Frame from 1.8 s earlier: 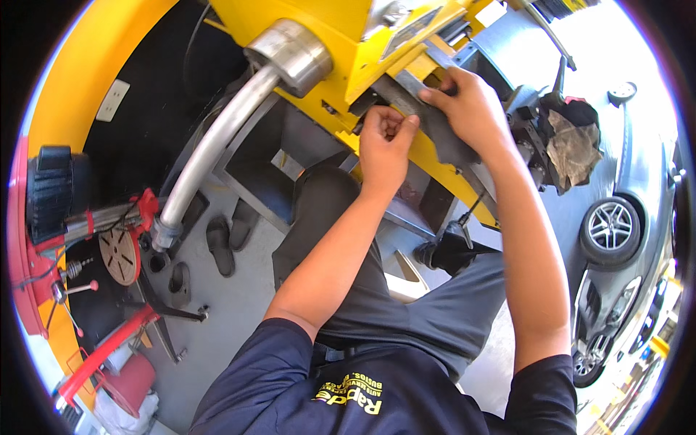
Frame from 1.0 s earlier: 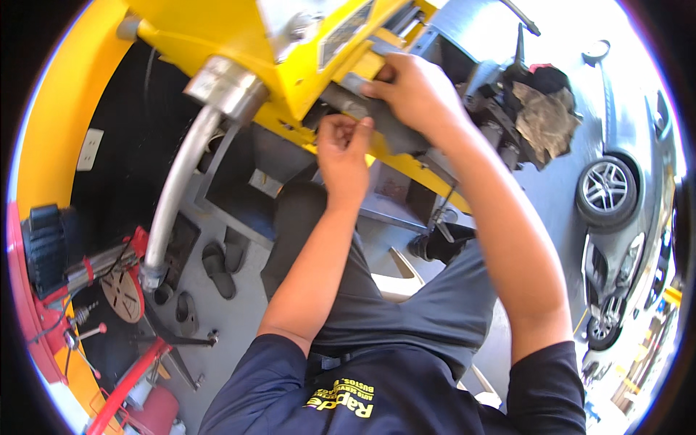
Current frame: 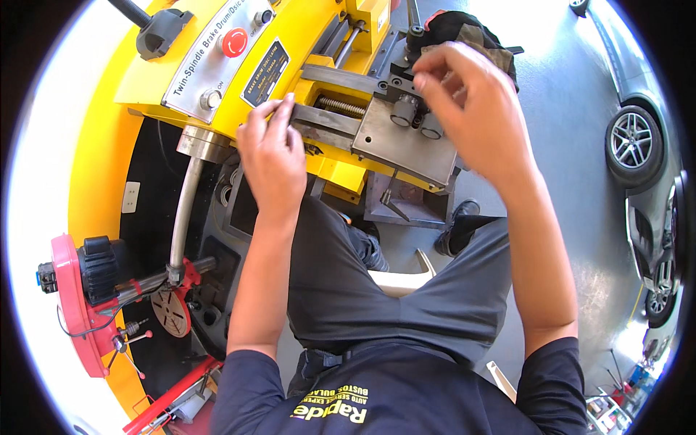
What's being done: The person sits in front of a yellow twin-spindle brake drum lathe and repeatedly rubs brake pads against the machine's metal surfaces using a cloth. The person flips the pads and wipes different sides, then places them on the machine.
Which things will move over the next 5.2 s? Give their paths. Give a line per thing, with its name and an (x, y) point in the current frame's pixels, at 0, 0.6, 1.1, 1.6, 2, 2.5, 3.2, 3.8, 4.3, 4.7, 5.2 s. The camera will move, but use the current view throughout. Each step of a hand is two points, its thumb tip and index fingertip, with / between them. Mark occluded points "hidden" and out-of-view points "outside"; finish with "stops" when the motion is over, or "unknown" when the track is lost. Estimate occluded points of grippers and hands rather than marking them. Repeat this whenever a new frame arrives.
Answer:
dark grey sandpaper sheet: hidden hidden (314, 129) (313, 122) (295, 119) (309, 122) (308, 119) (331, 119) (340, 127) (328, 128) (315, 126)
left hand: (288, 130)/(287, 100) (320, 148)/(317, 110) (323, 155)/(318, 114) (320, 153)/(318, 113) (304, 141)/(303, 106) (309, 149)/(320, 110) (320, 144)/(332, 109) (326, 148)/(355, 112) (327, 155)/(357, 120) (315, 157)/(349, 123) (300, 155)/(334, 116)
right hand: (417, 89)/(423, 80) (410, 89)/(418, 79) (386, 75)/(408, 68) (389, 70)/(405, 67) (383, 68)/(400, 65) (387, 67)/(397, 63) (387, 65)/(405, 65) (389, 66)/(415, 69) (394, 62)/(412, 63) (393, 61)/(405, 64) (385, 66)/(401, 64)

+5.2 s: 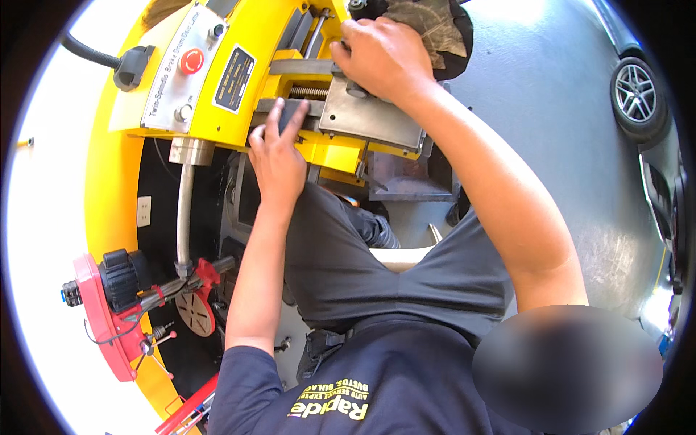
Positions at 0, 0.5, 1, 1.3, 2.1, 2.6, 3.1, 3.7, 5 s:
dark grey sandpaper sheet: (289, 115) (301, 114) (306, 118) (269, 112) (287, 111) (299, 113) (308, 118) (306, 116) (306, 112)
left hand: (281, 144)/(305, 103) (295, 145)/(313, 104) (304, 149)/(320, 107) (276, 137)/(280, 97) (287, 141)/(299, 98) (296, 145)/(310, 103) (306, 147)/(325, 108) (297, 146)/(321, 106) (303, 143)/(321, 105)
right hand: (336, 45)/(354, 39) (344, 43)/(367, 40) (343, 43)/(368, 42) (344, 43)/(362, 38) (344, 45)/(361, 41) stops

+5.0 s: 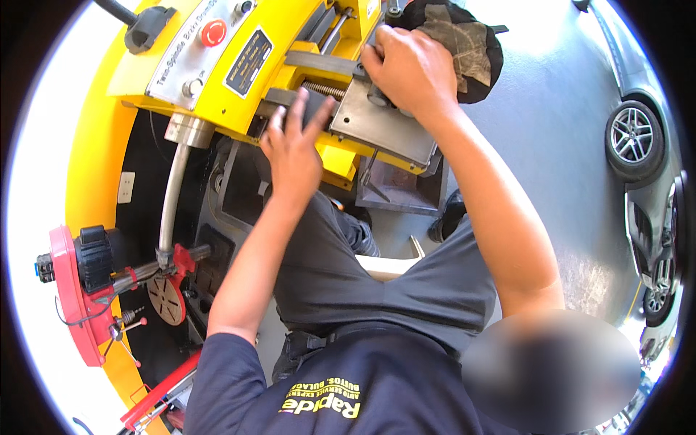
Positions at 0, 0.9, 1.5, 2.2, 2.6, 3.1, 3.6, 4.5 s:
dark grey sandpaper sheet: (313, 109) (298, 164) (333, 178) (385, 108) (376, 60) (361, 64) stops
black and brown cloth rag: (462, 49) (430, 45) (355, 127) (290, 128) (293, 104) (276, 93) (286, 120) (277, 102)
left hand: (304, 140)/(330, 104) (281, 169)/(298, 148) (307, 182)/(336, 149) (286, 156)/(273, 109) (289, 123)/(282, 90) (267, 107)/(268, 79) (313, 126)/(320, 93) (272, 120)/(279, 90)
right hand: (369, 49)/(385, 50) (442, 43)/(452, 18) (361, 142)/(364, 116) (390, 96)/(396, 70) (375, 45)/(386, 43) (360, 48)/(378, 43) (361, 46)/(375, 38) (360, 52)/(376, 47)

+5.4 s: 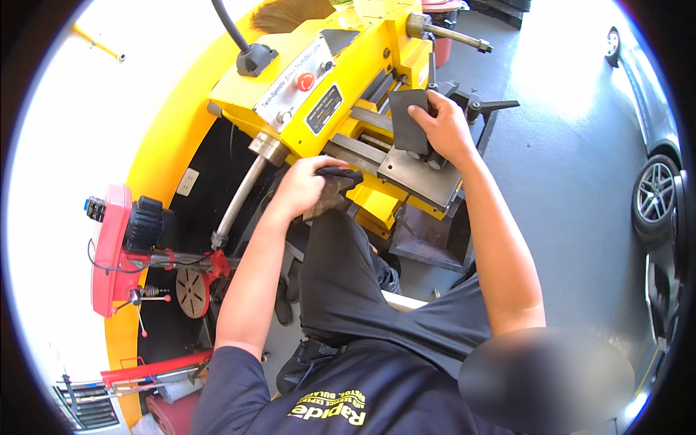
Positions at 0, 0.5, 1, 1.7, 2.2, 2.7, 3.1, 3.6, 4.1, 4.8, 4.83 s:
dark grey sandpaper sheet: (409, 121) (471, 118) (396, 229) (336, 200) (355, 179) (334, 171) (364, 188) (353, 166) (350, 162) hidden hidden
black and brown cloth rag: (336, 187) (351, 201) (369, 262) (397, 245) (413, 119) (413, 114) (409, 115) (407, 113) (408, 114) (396, 97) (396, 95)
left hand: (319, 182)/(341, 167) (332, 186)/(348, 162) (374, 218)/(384, 215) (326, 203)/(324, 203) (345, 186)/(359, 167) (333, 179)/(327, 148) (362, 190)/(364, 167) (357, 186)/(359, 159) (351, 185)/(358, 157) (345, 175)/(336, 147) (346, 174)/(337, 146)
right hand: (410, 109)/(420, 103) (486, 105)/(475, 91) (399, 223)/(403, 221) (392, 236)/(400, 216) (415, 128)/(405, 118) (423, 123)/(410, 111) (425, 119)/(413, 107) (420, 119)/(410, 107) (420, 121)/(411, 108) (386, 120)/(386, 109) (386, 120)/(385, 109)

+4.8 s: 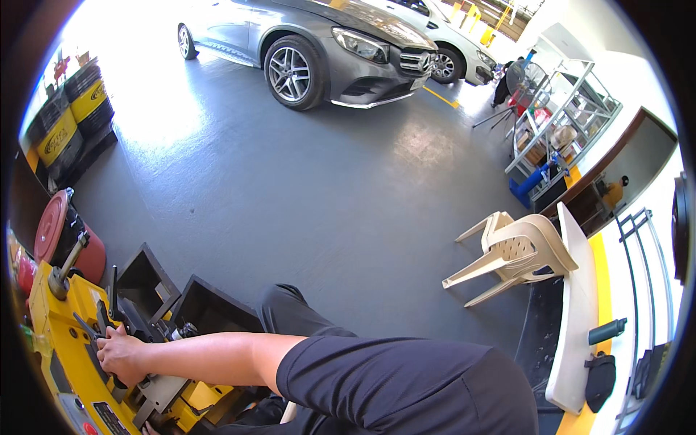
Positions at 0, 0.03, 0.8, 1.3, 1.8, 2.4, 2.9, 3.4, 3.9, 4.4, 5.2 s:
dark grey sandpaper sheet: hidden hidden hidden hidden hidden (163, 417) (162, 425) outside stops
black and brown cloth rag: (106, 357) (104, 355) (106, 355) (107, 356) (119, 358) (116, 366) (117, 373) (119, 380) (121, 387) (119, 385) (118, 380)
left hand: (172, 424)/(146, 422) (171, 423)/(146, 421) (163, 422)/(146, 410) (174, 411)/(157, 405) (179, 425)/(158, 407) (180, 425)/(161, 408) (180, 433)/(157, 415) outside/(146, 425) outside/(151, 427) outside/(146, 423) outside/(145, 431)
right hand: (124, 376)/(115, 371) (123, 376)/(115, 371) (119, 373)/(116, 367) (123, 370)/(114, 364) (134, 365)/(123, 357) (121, 366)/(107, 363) (118, 372)/(106, 368) (119, 373)/(108, 367) stops

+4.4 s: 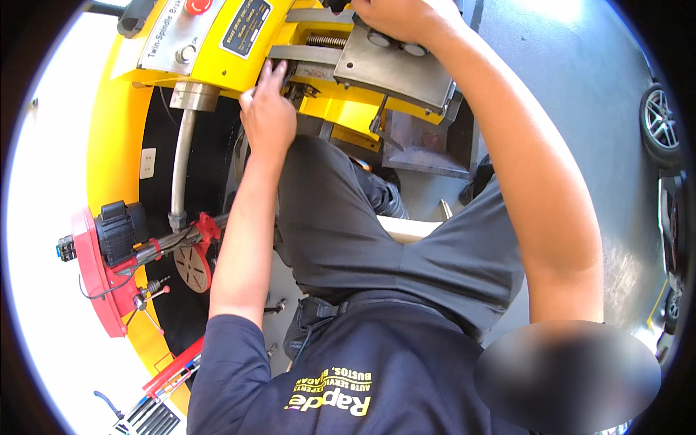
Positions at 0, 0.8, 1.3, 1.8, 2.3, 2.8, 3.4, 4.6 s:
dark grey sandpaper sheet: (276, 74) (279, 77) (289, 76) (283, 73) (284, 78) (282, 83) (288, 88) (296, 82)
black and brown cloth rag: (336, 5) (344, 1) outside outside outside (345, 1) (351, 0) outside
left hand: (277, 96)/(287, 62) (278, 96)/(273, 65) (280, 97)/(282, 66) (268, 89)/(271, 60) (269, 101)/(272, 64) (269, 108)/(270, 70) (274, 114)/(280, 75) (297, 109)/(296, 72)
right hand: outside outside outside (367, 0)/outside outside (364, 1)/outside (368, 1)/outside (381, 3)/outside

